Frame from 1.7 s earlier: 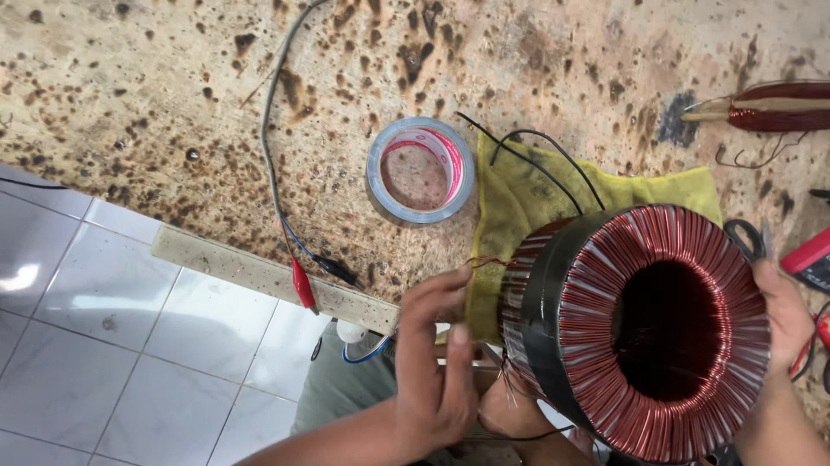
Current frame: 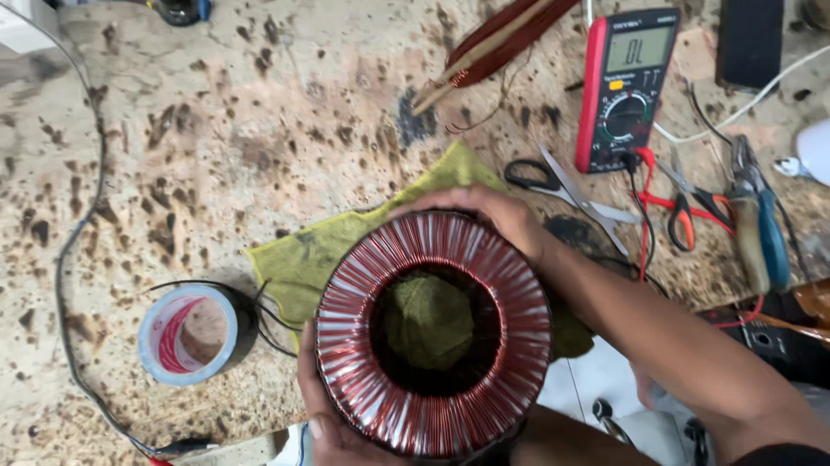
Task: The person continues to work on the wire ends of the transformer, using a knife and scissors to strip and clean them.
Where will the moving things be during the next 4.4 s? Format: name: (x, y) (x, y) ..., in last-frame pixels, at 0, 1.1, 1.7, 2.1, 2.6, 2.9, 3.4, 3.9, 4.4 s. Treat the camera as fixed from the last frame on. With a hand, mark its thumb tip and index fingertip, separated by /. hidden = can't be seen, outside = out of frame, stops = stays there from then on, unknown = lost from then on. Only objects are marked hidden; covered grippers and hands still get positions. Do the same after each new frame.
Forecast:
copper-wound toroidal transformer: (432, 334) (445, 312) (434, 341) (436, 316) (438, 307) stops
left hand: (336, 383)/(305, 331) (278, 346)/(327, 279) (301, 412)/(318, 316) (309, 402)/(304, 334) outside unknown
right hand: (458, 191)/(400, 215) (582, 326)/(522, 256) (537, 256)/(471, 227) (546, 269)/(506, 238) (561, 396)/(560, 367) outside (456, 442)/outside (464, 458)/outside outside

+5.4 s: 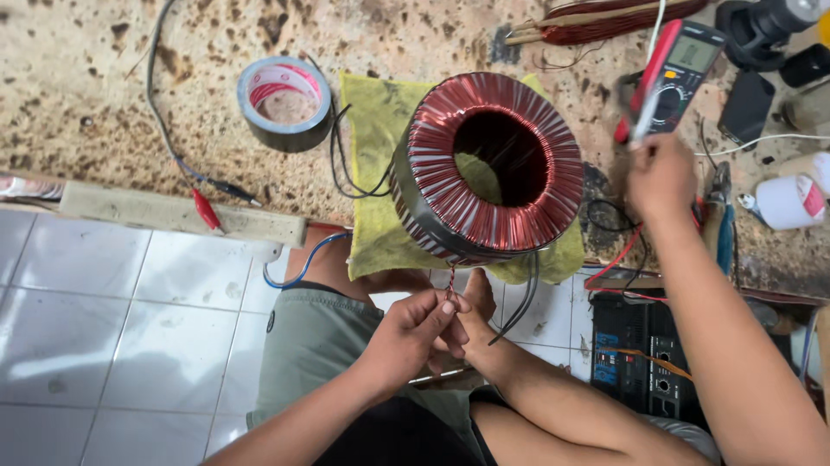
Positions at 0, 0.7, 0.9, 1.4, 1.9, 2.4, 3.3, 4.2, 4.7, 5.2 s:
black-handled scissors: (643, 123) (715, 266) (495, 293) (449, 336) (471, 309) (450, 402) (449, 420) (465, 334) (458, 306) (537, 347)
left hand: (454, 304)/(469, 314) (457, 306)/(474, 320) (453, 314)/(476, 324) (439, 353)/(463, 357) (435, 282)/(456, 268) (441, 286)/(456, 268) (442, 285)/(456, 271) (447, 285)/(455, 270) (440, 289)/(441, 276) (467, 308)/(439, 300)
right hand: (641, 144)/(642, 148) (660, 293)/(641, 266) (511, 320)/(512, 303) (497, 325)/(467, 310) (451, 328)/(479, 293) (436, 379)/(480, 361) (446, 287)/(453, 284) (462, 324)/(487, 321) (456, 306)/(481, 298) (516, 346)/(510, 336)

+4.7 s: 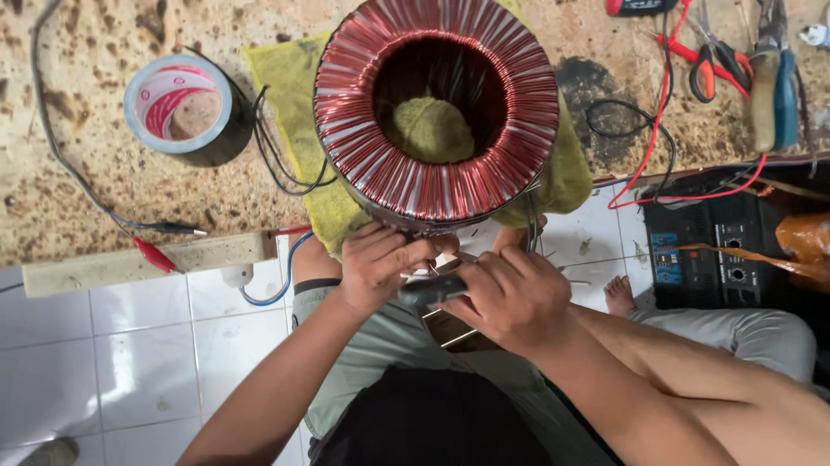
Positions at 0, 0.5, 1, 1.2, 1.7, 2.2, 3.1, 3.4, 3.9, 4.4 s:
black-handled scissors: (436, 290) (544, 306) (498, 291) (447, 277) (448, 279) (468, 295) (448, 310) (478, 291) (437, 282) (432, 299)
left hand: (425, 267)/(426, 249) (456, 283)/(420, 283) (421, 276)/(458, 289) (430, 288)/(442, 310) (425, 301)/(442, 311) (418, 292)/(445, 274) (418, 308)/(415, 313) (429, 292)/(411, 321) (423, 303)/(420, 299) (429, 302)/(421, 316)
right hand: (435, 289)/(464, 271) (520, 310)/(516, 297) (490, 300)/(489, 289) (461, 285)/(461, 276) (458, 292)/(461, 295) (474, 300)/(477, 298) (478, 305)/(478, 305) (479, 301)/(494, 290) (460, 296)/(470, 307) (460, 293)/(456, 296)

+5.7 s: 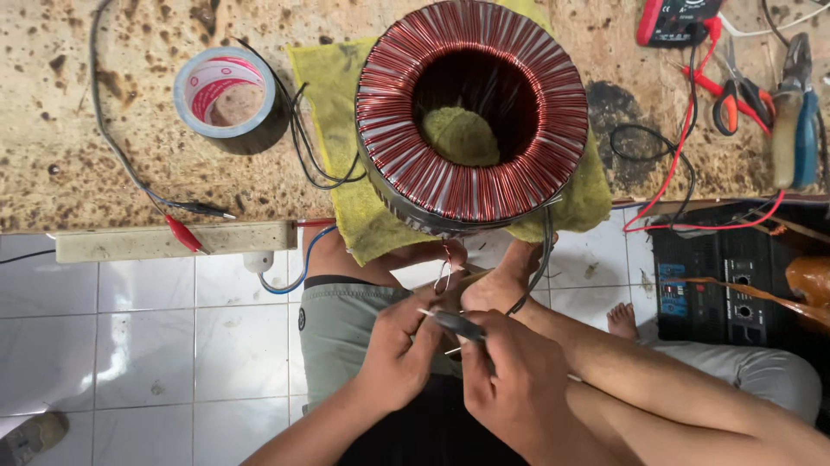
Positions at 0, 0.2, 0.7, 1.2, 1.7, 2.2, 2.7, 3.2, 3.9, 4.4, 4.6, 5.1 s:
black-handled scissors: (456, 324) (505, 299) (491, 296) (469, 295) (454, 303) (494, 306) (466, 310) (473, 305) (466, 299) (456, 310) (454, 310) (513, 335)
left hand: (436, 306)/(440, 337) (432, 277)/(442, 327) (459, 310)/(426, 300) (438, 298)/(444, 307) (434, 299)/(435, 318) (436, 302)/(428, 319) (426, 290)/(435, 332) (431, 298)/(435, 324) (419, 298)/(456, 308) (430, 288)/(463, 269) (428, 286)/(462, 267) (427, 272)/(450, 287)
right hand: (470, 331)/(476, 323) (492, 309)/(499, 292) (483, 302)/(490, 297) (480, 298)/(477, 293) (484, 310)/(467, 294) (482, 310)/(485, 301) (462, 300)/(464, 292) (472, 306)/(463, 297) (473, 307)/(473, 301) (480, 312)/(485, 293) (472, 308)/(477, 309) (501, 341)/(500, 333)

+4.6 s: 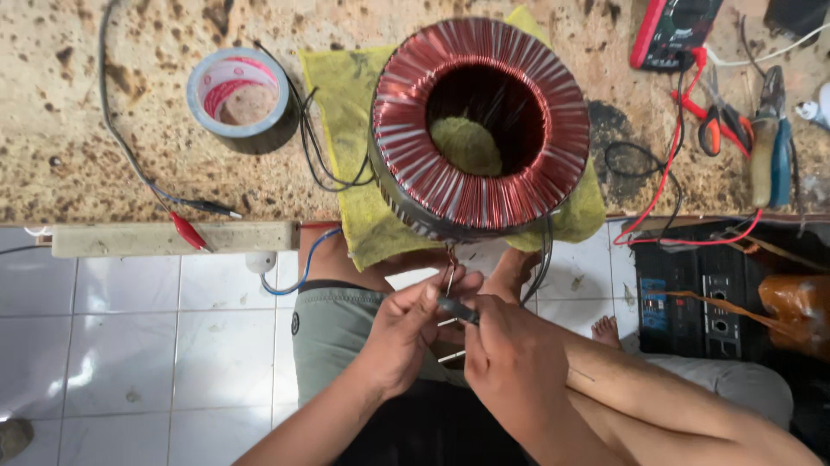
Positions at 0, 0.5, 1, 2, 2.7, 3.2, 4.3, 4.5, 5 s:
black-handled scissors: (458, 309) (517, 333) (511, 335) (549, 331) (501, 302) (462, 312) (449, 309) (478, 321) (459, 297)
left hand: (435, 285)/(466, 268) (432, 272)/(454, 287) (435, 273)/(429, 292) (398, 310)/(399, 324) (433, 260)/(443, 252) (441, 301)/(448, 260) (438, 316)/(453, 311) (443, 307)/(454, 266) (440, 295)/(454, 312)
right hand: (475, 308)/(480, 309) (507, 339)/(504, 332) (497, 338)/(499, 339) (524, 326)/(520, 319) (480, 309)/(485, 297) (466, 300)/(458, 287) (468, 303)/(460, 293) (471, 321)/(466, 307) (459, 298)/(460, 291)

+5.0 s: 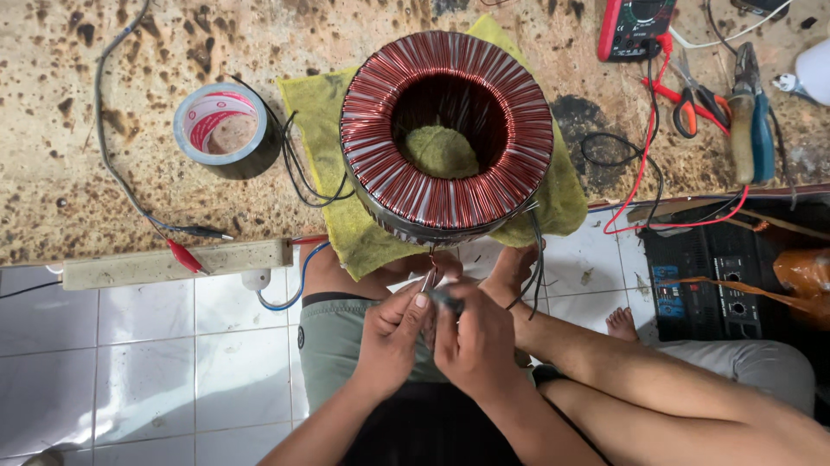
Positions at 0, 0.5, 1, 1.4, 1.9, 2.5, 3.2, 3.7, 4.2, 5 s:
black-handled scissors: (446, 302) (484, 304) (486, 287) (466, 296) (454, 302) (502, 297) (456, 286) (516, 318) (460, 308) (487, 307)
left hand: (425, 301)/(442, 317) (431, 289)/(431, 313) (424, 304)/(442, 301) (422, 294)/(422, 332) (422, 303)/(428, 337) (410, 292)/(431, 314) (426, 310)/(424, 315) (408, 277)/(457, 282) (445, 275)/(446, 281) (453, 265)/(446, 276)
right hand: (446, 302)/(447, 296) (465, 313)/(473, 301) (468, 296)/(505, 252) (444, 296)/(454, 297) (442, 297)/(450, 293) (482, 298)/(492, 296) (461, 308)/(455, 291) (491, 324)/(498, 309) (425, 298)/(451, 291) (448, 303)/(490, 301)

